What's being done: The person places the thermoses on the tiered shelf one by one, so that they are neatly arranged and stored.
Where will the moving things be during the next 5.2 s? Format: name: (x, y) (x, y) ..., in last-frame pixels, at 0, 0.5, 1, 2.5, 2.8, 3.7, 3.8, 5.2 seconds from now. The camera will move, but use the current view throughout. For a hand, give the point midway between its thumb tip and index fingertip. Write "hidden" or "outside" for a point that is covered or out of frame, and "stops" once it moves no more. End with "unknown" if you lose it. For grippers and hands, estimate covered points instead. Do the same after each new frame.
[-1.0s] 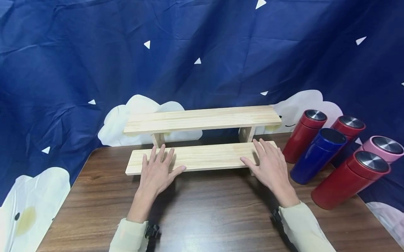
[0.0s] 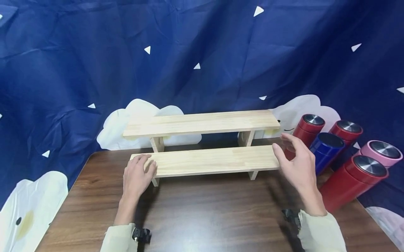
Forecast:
left hand: (158, 159) (147, 159) (138, 160) (135, 166) stops
right hand: (282, 140) (298, 135) (324, 130) (373, 152) (373, 157) (358, 176) (353, 180) (334, 192)

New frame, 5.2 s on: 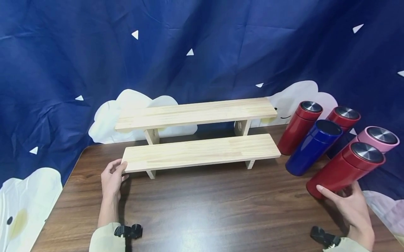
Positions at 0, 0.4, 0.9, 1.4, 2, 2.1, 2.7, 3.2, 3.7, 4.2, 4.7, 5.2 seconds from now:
red thermos with silver top: (343, 172) (342, 168) (348, 161) (338, 151) (310, 141) (303, 139) (285, 129) (273, 115) (254, 107) (240, 98) (223, 85) (200, 80)
right hand: (330, 180) (330, 180) (331, 172) (320, 167) (293, 155) (288, 153) (269, 142) (257, 129) (241, 121) (228, 112) (212, 100) (194, 96)

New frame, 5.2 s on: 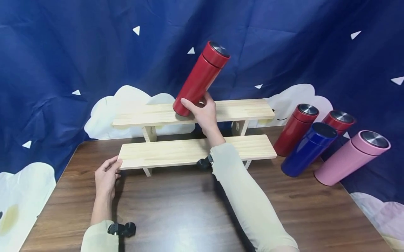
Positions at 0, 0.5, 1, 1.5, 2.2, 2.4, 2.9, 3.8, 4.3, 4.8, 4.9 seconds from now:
red thermos with silver top: (201, 79) (187, 79) (173, 80) stops
right hand: (194, 95) (184, 94) (180, 95) (180, 96) (189, 98) (195, 99) (215, 100) (230, 103) (248, 106) (279, 102) (284, 100)

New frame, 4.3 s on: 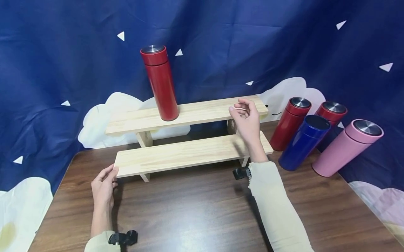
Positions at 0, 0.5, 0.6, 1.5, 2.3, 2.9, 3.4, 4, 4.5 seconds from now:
right hand: (239, 104) (269, 98) (274, 96) (327, 99) (321, 120) (312, 137) (302, 151) (298, 155) (297, 155)

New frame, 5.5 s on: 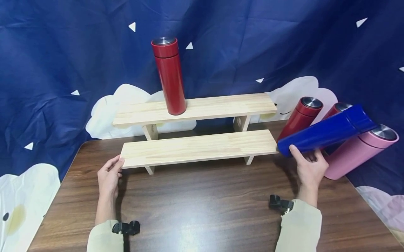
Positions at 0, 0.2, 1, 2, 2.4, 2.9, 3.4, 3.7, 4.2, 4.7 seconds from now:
blue thermos: (326, 132) (318, 129) (298, 110) (273, 83) (263, 78) (242, 75) (227, 71) (221, 71) (214, 70) (212, 70)
right hand: (301, 144) (293, 142) (274, 124) (252, 103) (244, 97) (229, 94) (219, 91) (216, 91) stops

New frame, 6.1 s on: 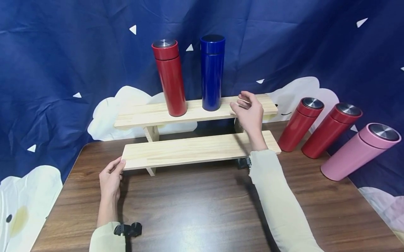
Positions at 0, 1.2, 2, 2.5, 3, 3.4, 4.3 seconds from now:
right hand: (241, 97) (286, 98) (365, 95) (398, 117) (391, 144) (365, 153) (342, 167)

